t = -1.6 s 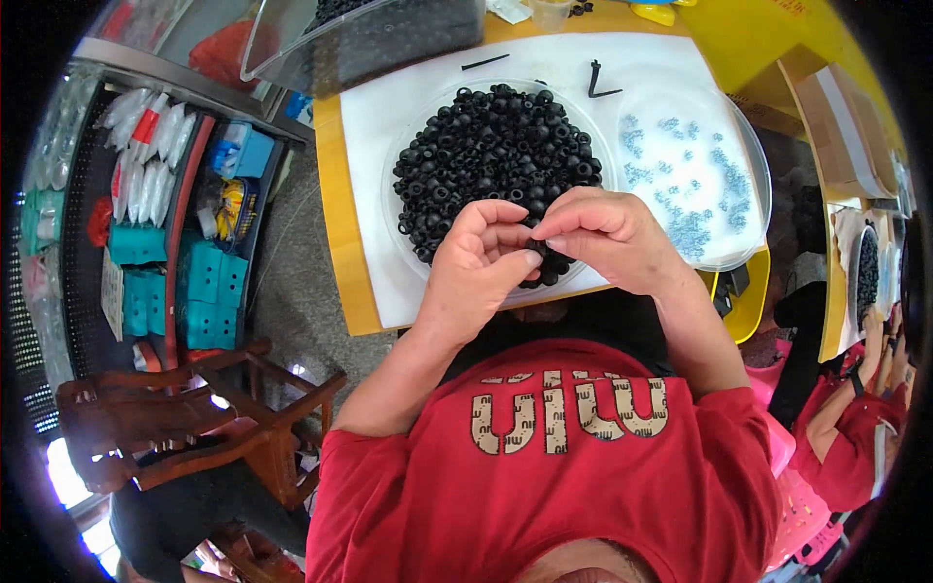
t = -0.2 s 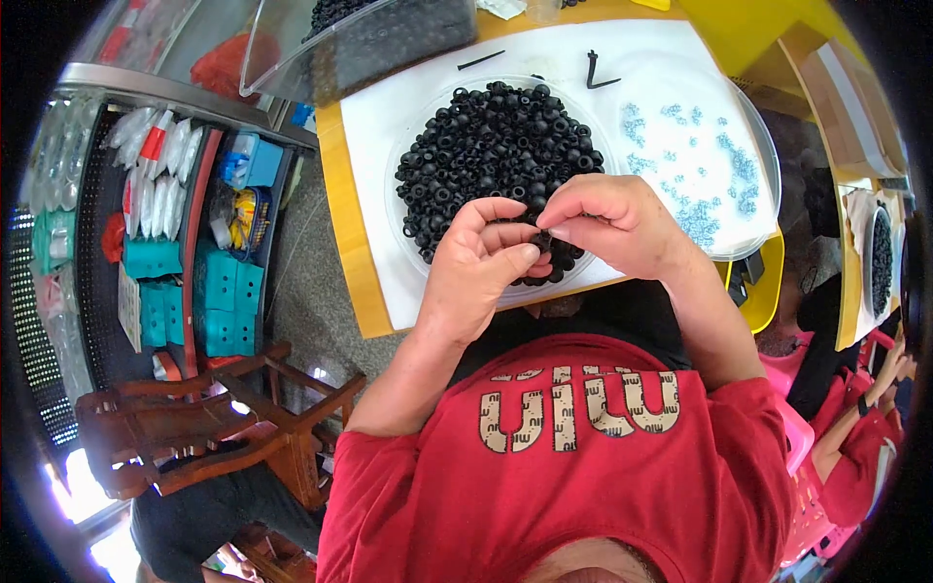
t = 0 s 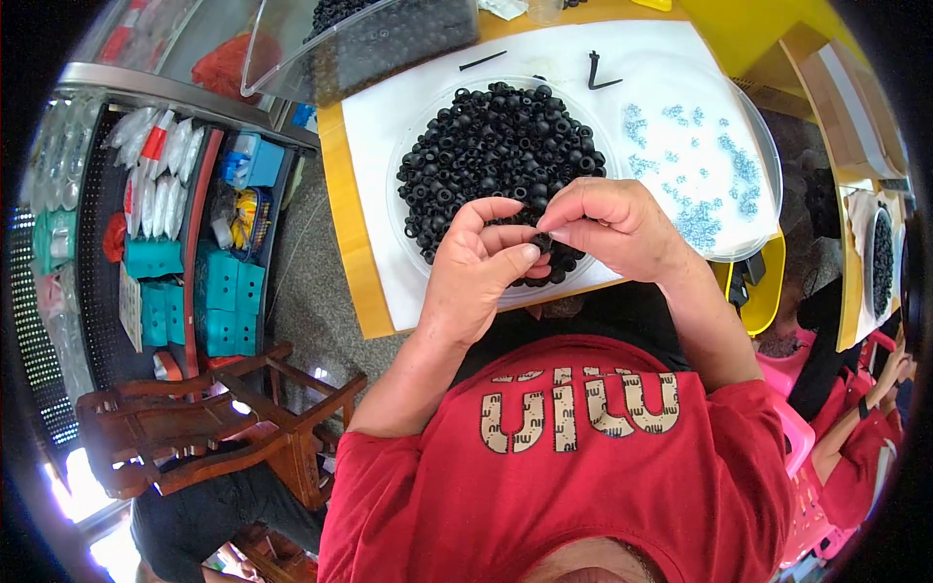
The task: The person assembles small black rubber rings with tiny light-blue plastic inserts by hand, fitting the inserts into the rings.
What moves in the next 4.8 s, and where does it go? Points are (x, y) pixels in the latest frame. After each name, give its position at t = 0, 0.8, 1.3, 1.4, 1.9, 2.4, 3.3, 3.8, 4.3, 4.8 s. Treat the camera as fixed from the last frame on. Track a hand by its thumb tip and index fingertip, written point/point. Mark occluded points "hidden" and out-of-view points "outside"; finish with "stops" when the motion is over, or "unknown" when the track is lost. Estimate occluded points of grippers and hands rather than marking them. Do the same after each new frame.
black rubber ring: (541, 242) (543, 230) (544, 234) (546, 235) (548, 233) (551, 235) (549, 237) (565, 250) (571, 256) (568, 247)
left hand: (536, 243)/(520, 205) (533, 230)/(510, 197) (536, 233)/(516, 207) (537, 233)/(516, 206) (539, 233)/(516, 200) (546, 235)/(524, 205) (543, 235)/(522, 202) (559, 248)/(542, 212) (560, 247)/(543, 218) (555, 241)/(538, 215)
right hand: (561, 230)/(555, 222) (556, 241)/(550, 209) (557, 240)/(557, 212) (558, 242)/(556, 212) (564, 238)/(556, 208) (572, 227)/(563, 210) (567, 234)/(555, 219) (586, 243)/(567, 231) (582, 265)/(565, 235) (575, 254)/(566, 224)

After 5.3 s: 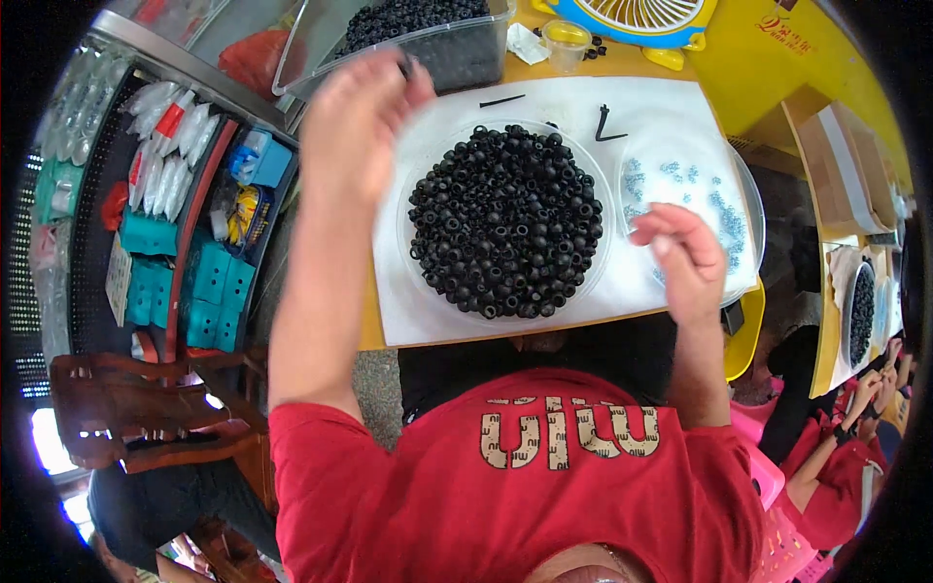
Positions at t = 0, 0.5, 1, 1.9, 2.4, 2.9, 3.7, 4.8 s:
black rubber ring: hidden hidden (512, 194) (541, 261) (537, 259) (540, 263) (545, 257) hidden
tiny light-blue insert: hidden hidden hidden (661, 208) (559, 253) (562, 255) hidden hidden
left hand: (408, 77)/(411, 63) (506, 176)/(507, 162) (515, 195)/(519, 181) (543, 260)/(546, 241) (541, 263)/(542, 237) (538, 263)/(541, 241) (544, 255)/(547, 238) unknown
right hand: (660, 245)/(658, 206) (737, 217)/(734, 203) (709, 227)/(705, 216) (679, 210)/(671, 202) (573, 256)/(568, 244) (576, 257)/(574, 244) (571, 259)/(566, 246) (534, 221)/(530, 211)

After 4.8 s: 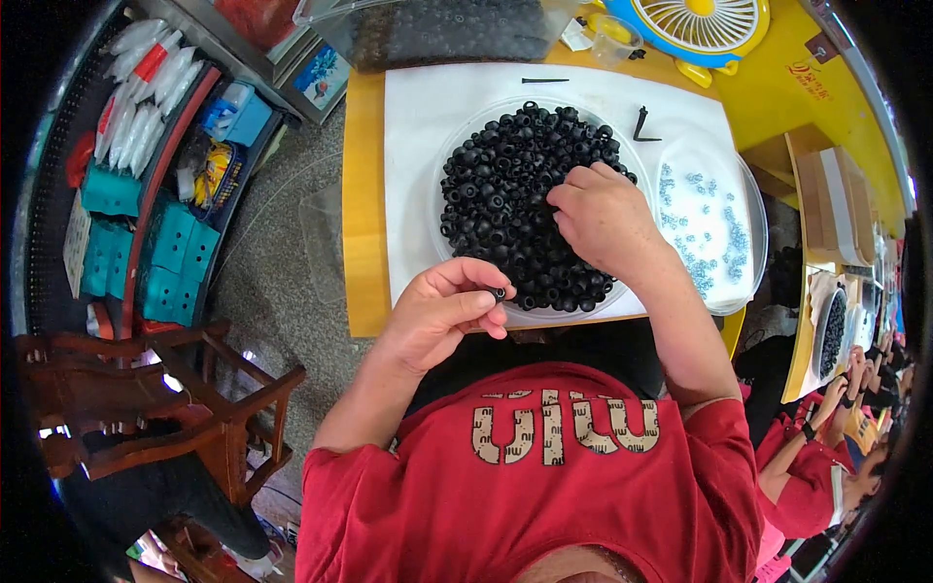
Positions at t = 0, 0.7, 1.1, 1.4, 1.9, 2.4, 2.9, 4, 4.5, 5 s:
black rubber ring: hidden (551, 247) (567, 248) (572, 252) (571, 242) (580, 245) stops
right hand: (573, 211)/(568, 199) (606, 229)/(598, 222) (610, 240)/(603, 234) (598, 248)/(591, 240) (591, 257)/(589, 226) (599, 249)/(600, 230) (603, 251)/(608, 225) (604, 260)/(604, 227) (603, 249)/(595, 236) (598, 256)/(603, 226)

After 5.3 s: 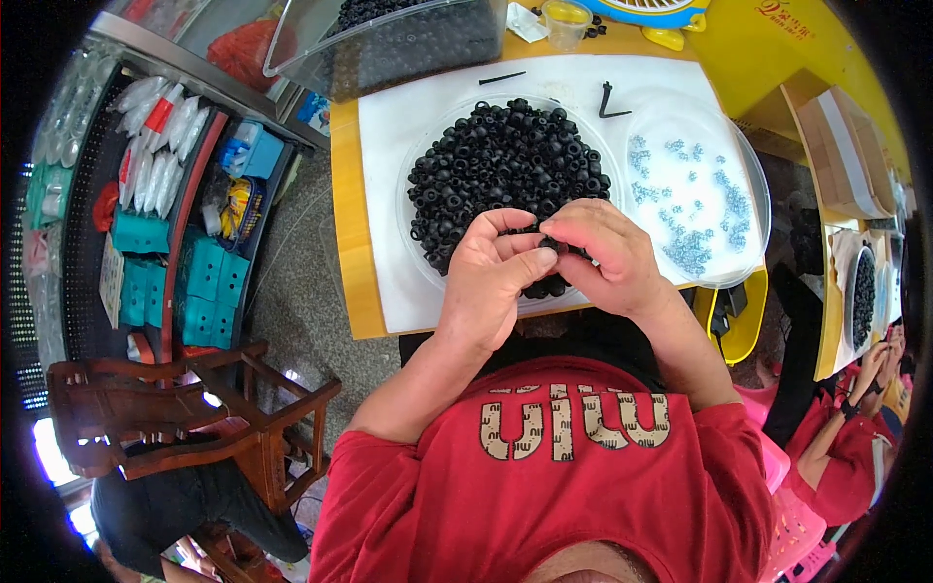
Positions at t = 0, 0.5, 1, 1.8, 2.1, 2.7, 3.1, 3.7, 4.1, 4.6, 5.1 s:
left hand: (548, 246)/(528, 214) (555, 244)/(537, 202) (549, 248)/(536, 210) (558, 249)/(540, 207) (555, 252)/(537, 205) outside (551, 188)/(558, 176) (552, 203)/(553, 186) (540, 189)/(540, 174) (544, 225)/(553, 203) (553, 231)/(561, 209)
right hand: (563, 250)/(558, 222) (568, 252)/(565, 217) (561, 259)/(556, 226) (565, 261)/(559, 232) (579, 246)/(571, 233) (627, 193)/(614, 188) (659, 196)/(648, 193) (694, 245)/(683, 238) (720, 217)/(715, 206) (699, 211)/(694, 206) (669, 183)/(666, 180)

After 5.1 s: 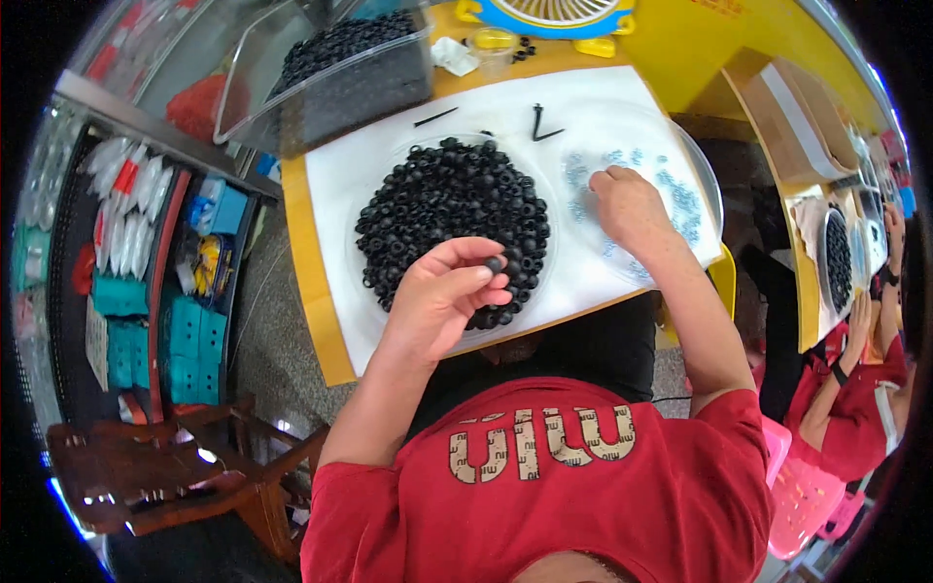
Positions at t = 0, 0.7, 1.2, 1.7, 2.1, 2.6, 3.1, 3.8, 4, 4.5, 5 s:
black rubber ring: (494, 265) (496, 266) (514, 278) (519, 261) (524, 255) (511, 267) (386, 331) (410, 316) (423, 309) (450, 300) (456, 295)
tiny light-blue insert: hidden (600, 214) (524, 278) hidden hidden hidden hidden hidden hidden hidden hidden
left hand: (490, 265)/(496, 241) (492, 266)/(493, 246) (509, 273)/(505, 257) (527, 262)/(515, 241) (533, 255)/(526, 235) (508, 266)/(518, 245) (380, 330)/(385, 314) (404, 309)/(409, 294) (413, 306)/(419, 291) (448, 299)/(441, 271) (445, 304)/(453, 274)
right hand: (609, 194)/(607, 191) (609, 211)/(604, 203) (537, 270)/(535, 262) (542, 263)/(532, 251) (547, 253)/(537, 243) (550, 264)/(527, 229) (444, 246)/(434, 239) (460, 237)/(449, 230) (456, 244)/(443, 234) (472, 288)/(464, 279) (477, 282)/(470, 275)

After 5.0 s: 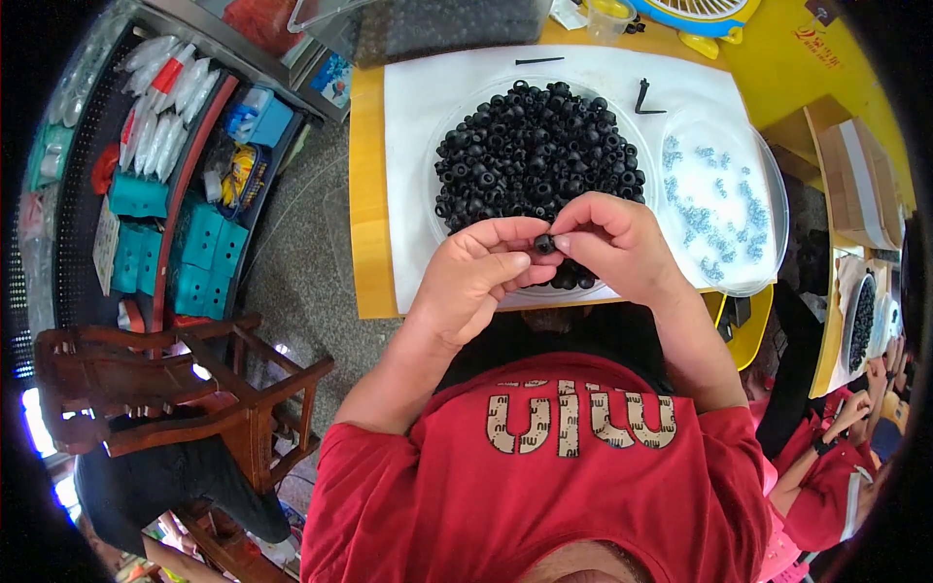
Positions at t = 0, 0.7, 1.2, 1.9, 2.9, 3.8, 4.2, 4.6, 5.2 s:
black rubber ring: (544, 245) (545, 245) (547, 245) (552, 251) (555, 253) (515, 273) (519, 276) (520, 269) (565, 244)
left hand: (532, 251)/(545, 221) (537, 239)/(538, 216) (539, 240)/(540, 214) (546, 250)/(545, 218) (548, 250)/(550, 221) (510, 271)/(517, 254) (514, 273)/(523, 257) (518, 267)/(524, 248) (559, 241)/(558, 212)
right hand: (571, 236)/(564, 227) (579, 249)/(568, 233) (579, 243)/(571, 219) (574, 249)/(570, 223) (573, 249)/(568, 222) (603, 175)/(593, 165) (583, 164)/(573, 154) (590, 164)/(576, 150) (605, 233)/(592, 211)

